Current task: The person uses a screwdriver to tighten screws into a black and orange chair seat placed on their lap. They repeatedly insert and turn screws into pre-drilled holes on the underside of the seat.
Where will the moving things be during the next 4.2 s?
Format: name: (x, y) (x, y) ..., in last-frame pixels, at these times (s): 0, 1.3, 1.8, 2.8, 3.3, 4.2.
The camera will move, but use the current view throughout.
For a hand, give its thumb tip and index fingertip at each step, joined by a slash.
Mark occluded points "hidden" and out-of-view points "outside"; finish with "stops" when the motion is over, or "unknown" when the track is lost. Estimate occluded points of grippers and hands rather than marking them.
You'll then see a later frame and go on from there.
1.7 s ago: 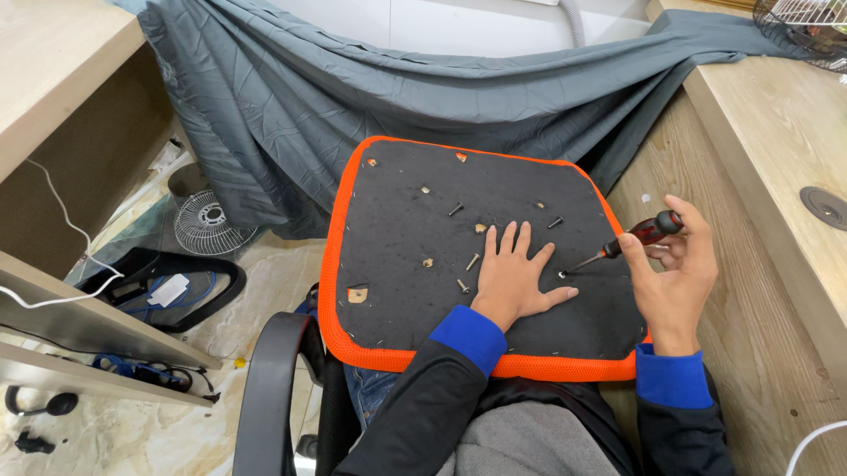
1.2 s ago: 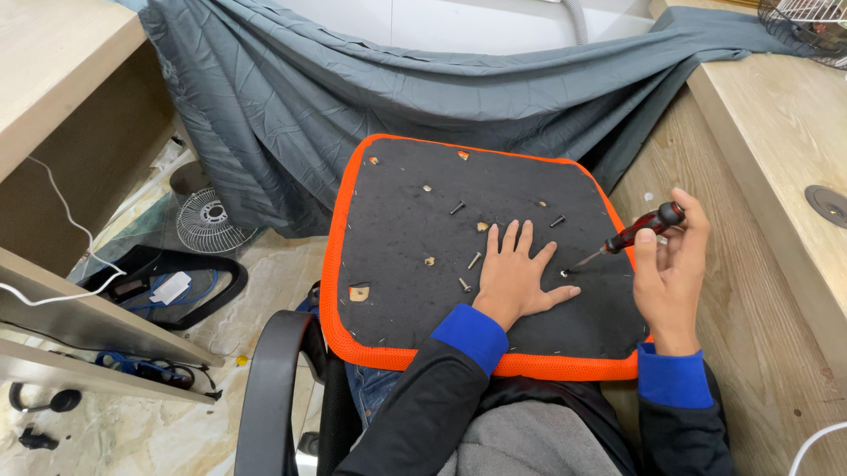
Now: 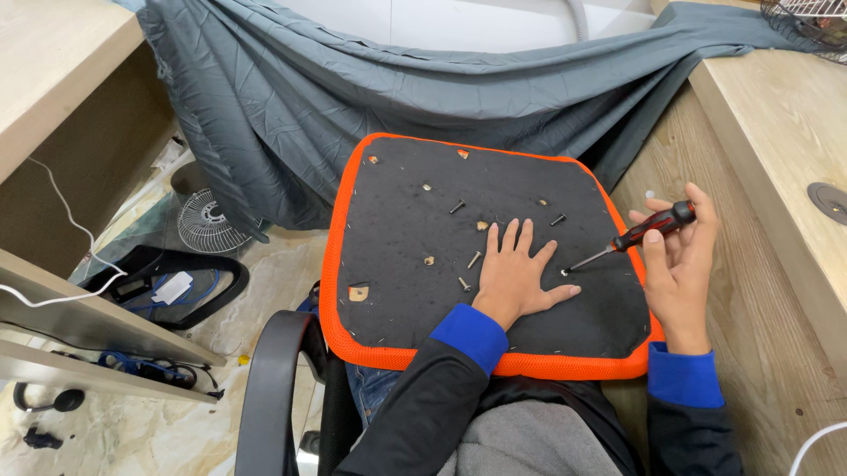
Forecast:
left hand: (576, 290)/(552, 241) (579, 292)/(557, 234) (584, 306)/(558, 241) unknown
right hand: (648, 234)/(687, 193) (630, 233)/(678, 195) (631, 228)/(676, 192) (640, 231)/(684, 192) (639, 227)/(682, 192) (644, 235)/(687, 193)

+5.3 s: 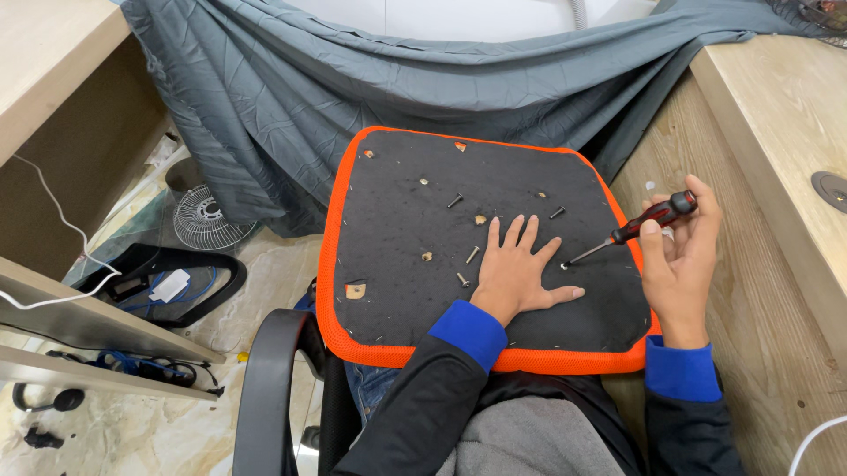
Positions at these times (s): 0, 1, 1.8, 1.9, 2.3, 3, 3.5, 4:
right hand: (645, 221)/(688, 184) (624, 229)/(670, 189) (637, 223)/(683, 187) (642, 224)/(687, 185) (633, 223)/(683, 184) (638, 223)/(685, 189) (650, 221)/(690, 187) (632, 227)/(697, 188)

